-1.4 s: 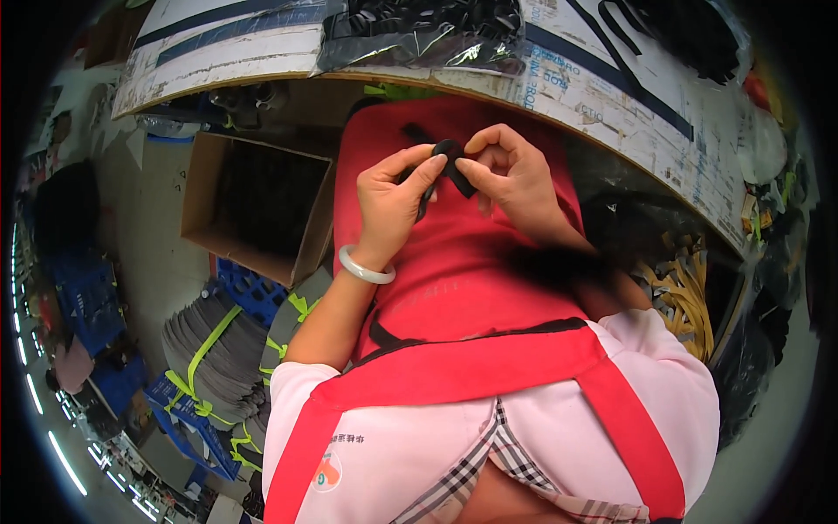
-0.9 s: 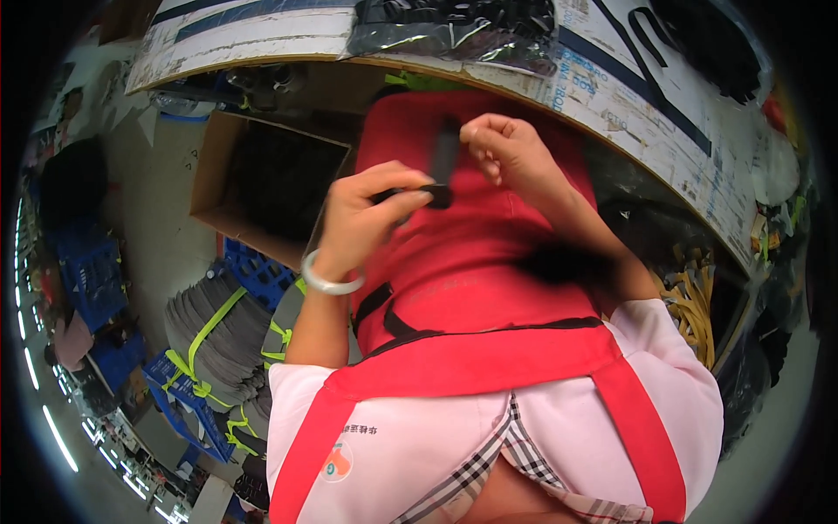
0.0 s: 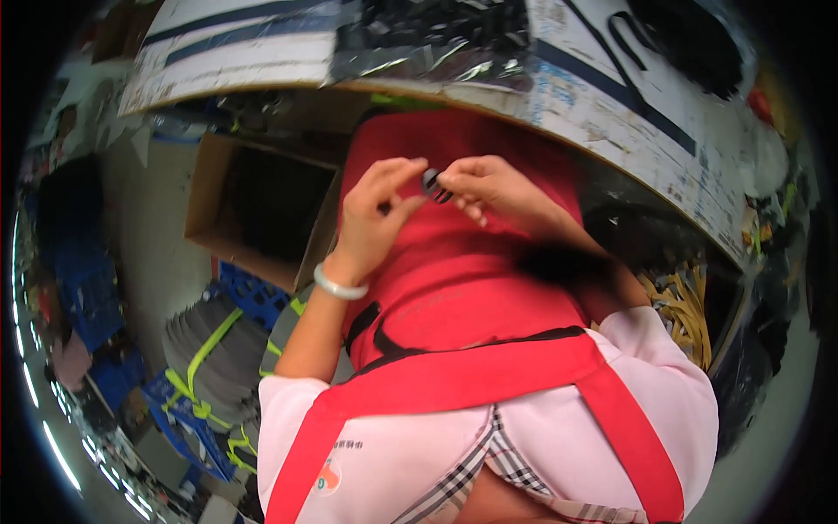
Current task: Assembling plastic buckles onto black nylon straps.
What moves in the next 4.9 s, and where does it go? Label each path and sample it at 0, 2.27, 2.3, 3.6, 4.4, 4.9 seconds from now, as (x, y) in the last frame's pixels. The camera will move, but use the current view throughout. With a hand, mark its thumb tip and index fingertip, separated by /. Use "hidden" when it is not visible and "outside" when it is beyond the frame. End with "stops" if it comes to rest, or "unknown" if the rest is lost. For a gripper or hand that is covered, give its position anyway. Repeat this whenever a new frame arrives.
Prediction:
black nylon strap: (619, 26) (493, 217) (491, 217) (415, 175) hidden hidden
black nylon strap: (605, 50) (605, 50) (605, 50) (605, 50) outside (551, 27)
left hand: (413, 195)/(419, 170) (433, 167)/(449, 177) (433, 165)/(448, 176) (441, 190)/(445, 178) (253, 210)/(255, 194) (359, 164)/(373, 172)
right hand: (442, 180)/(444, 196) (459, 176)/(450, 181) (461, 177)/(451, 178) (459, 179)/(460, 171) outside (535, 8)/(533, 14)

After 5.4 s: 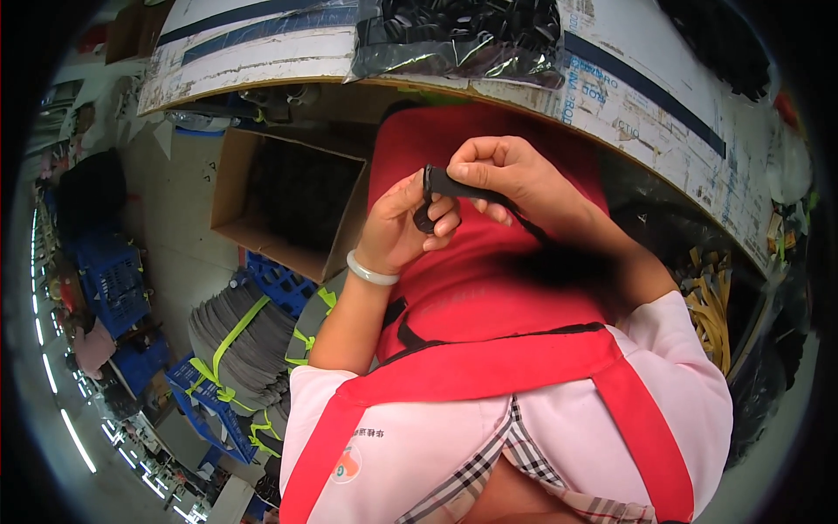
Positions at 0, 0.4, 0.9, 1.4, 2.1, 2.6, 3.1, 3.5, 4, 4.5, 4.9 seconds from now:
black nylon strap: (495, 199) (474, 192) (509, 193) (456, 185) hidden hidden hidden hidden hidden hidden hidden
black nylon strap: hidden hidden hidden hidden hidden (642, 53) (619, 40) (571, 206) (508, 203) stops
black plastic buckle: (429, 181) (436, 175) (446, 170) (449, 163) hidden hidden hidden hidden hidden hidden hidden
black plastic buckle: hidden hidden hidden hidden hidden hidden (424, 167) (441, 157) (464, 157) stops
left hand: (415, 175)/(438, 192) (436, 168)/(454, 177) (435, 166)/(448, 162) (442, 176)/(446, 165) (234, 232)/(235, 219) (355, 165)/(355, 145) (419, 166)/(431, 162) (457, 162)/(459, 159) (473, 174)/(475, 166) (462, 176)/(463, 158) (465, 182)/(465, 174)
right hand: (456, 168)/(456, 184) (454, 170)/(445, 166) (467, 179)/(462, 170) (464, 161)/(464, 161) (667, 41)/(665, 35) (650, 65)/(651, 64) (630, 63)/(635, 56) (565, 169)/(556, 162) (494, 170)/(489, 185) (483, 165)/(476, 144) (479, 164)/(468, 154)

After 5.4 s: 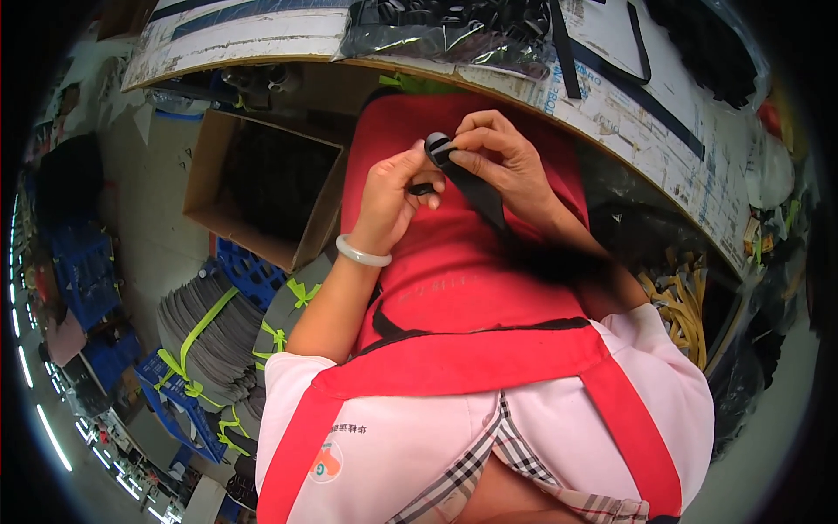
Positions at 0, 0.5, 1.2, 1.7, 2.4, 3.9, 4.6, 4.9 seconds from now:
black nylon strap: (482, 196) (470, 199) (245, 142) hidden hidden hidden hidden hidden
black nylon strap: (646, 68) (646, 68) (646, 68) (543, 116) (471, 206) (439, 190) (359, 183) (384, 224)
black plastic buckle: hidden hidden hidden (382, 160) (415, 185) (421, 164) (327, 209) (382, 215)
left hand: (420, 148)/(441, 156) (436, 151)/(441, 140) (246, 188)/(235, 162) (367, 154)/(375, 135) (405, 183)/(422, 164) (418, 164)/(423, 158) (325, 216)/(331, 204) (366, 222)/(372, 210)
right hand: (457, 161)/(455, 152) (466, 155)/(465, 145) (577, 73)/(570, 58) (559, 128)/(554, 116) (448, 180)/(445, 199) (446, 186)/(456, 189) (467, 109)/(461, 123) (390, 199)/(392, 210)

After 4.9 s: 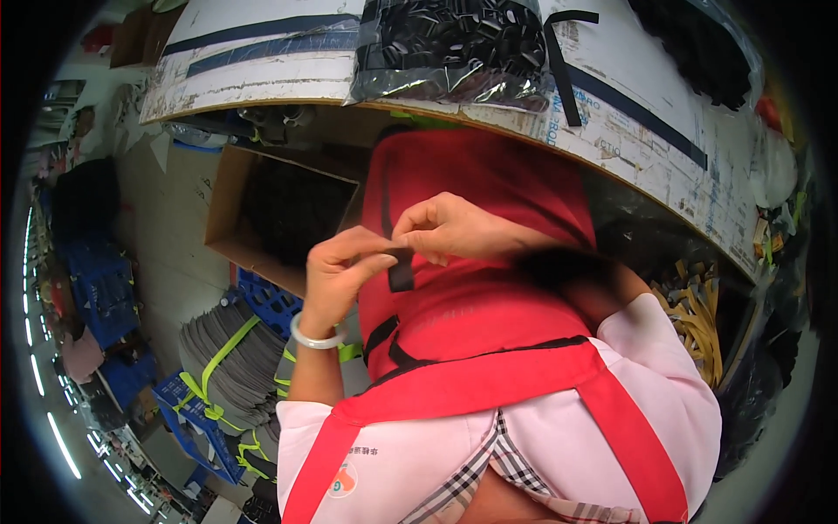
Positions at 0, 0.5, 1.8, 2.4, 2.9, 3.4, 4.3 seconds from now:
black nylon strap: (557, 63) (560, 59) (655, 130) (500, 209) (499, 205) (490, 207) (424, 298)
black plastic buckle: hidden hidden (447, 132) (459, 168) (465, 161) (465, 166) (408, 248)
left hand: (382, 260)/(387, 249) (306, 190)/(298, 167) (448, 141)/(440, 137) (462, 182)/(464, 166) (458, 174)/(462, 154) (457, 171)/(465, 163) (405, 256)/(408, 242)
right hand: (403, 238)/(406, 248) (570, 114)/(583, 107) (636, 137)/(629, 125) (476, 167)/(474, 183) (488, 152)/(471, 143) (483, 182)/(478, 170) (414, 232)/(425, 240)

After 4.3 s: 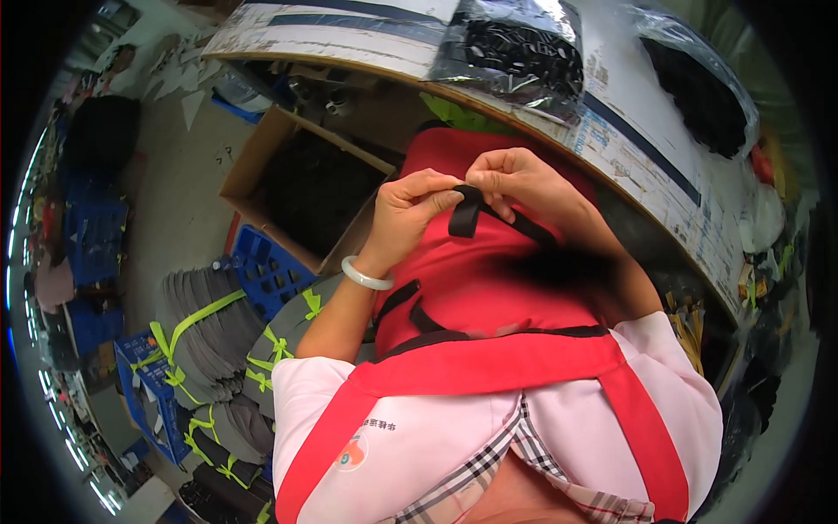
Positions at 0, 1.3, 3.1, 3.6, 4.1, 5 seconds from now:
clear plastic bag of black straps: (694, 85) (694, 85) (718, 87) (776, 118) (763, 169) (797, 225)
left hand: (460, 199)/(465, 188) (305, 184)/(287, 159) (617, 34)/(604, 11) outside outside/(652, 1) (728, 80)/(727, 84)
right hand: (475, 178)/(477, 192) (495, 132)/(493, 128) (719, 140)/(720, 146) unknown

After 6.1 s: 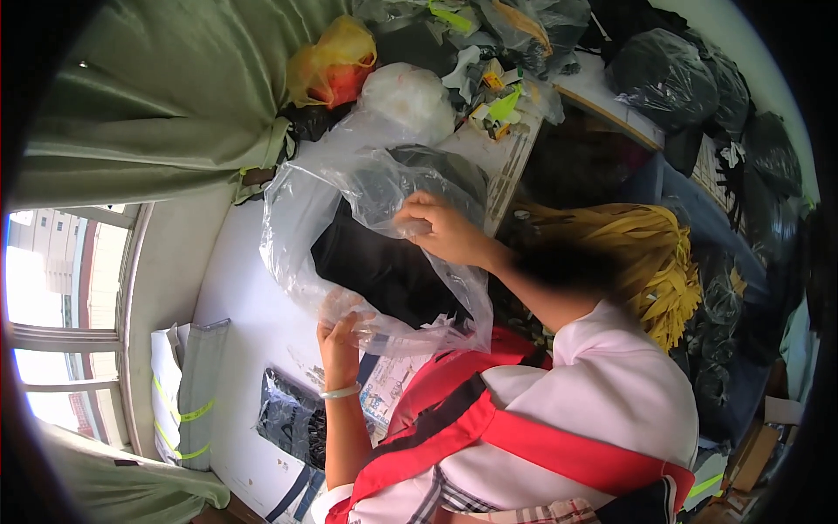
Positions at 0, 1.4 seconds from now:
clear plastic bag of black straps: (377, 252) (338, 297)
left hand: (351, 316)/(344, 291) (332, 447)/(321, 445)
right hand: (413, 228)/(403, 223) (337, 323)/(325, 318)

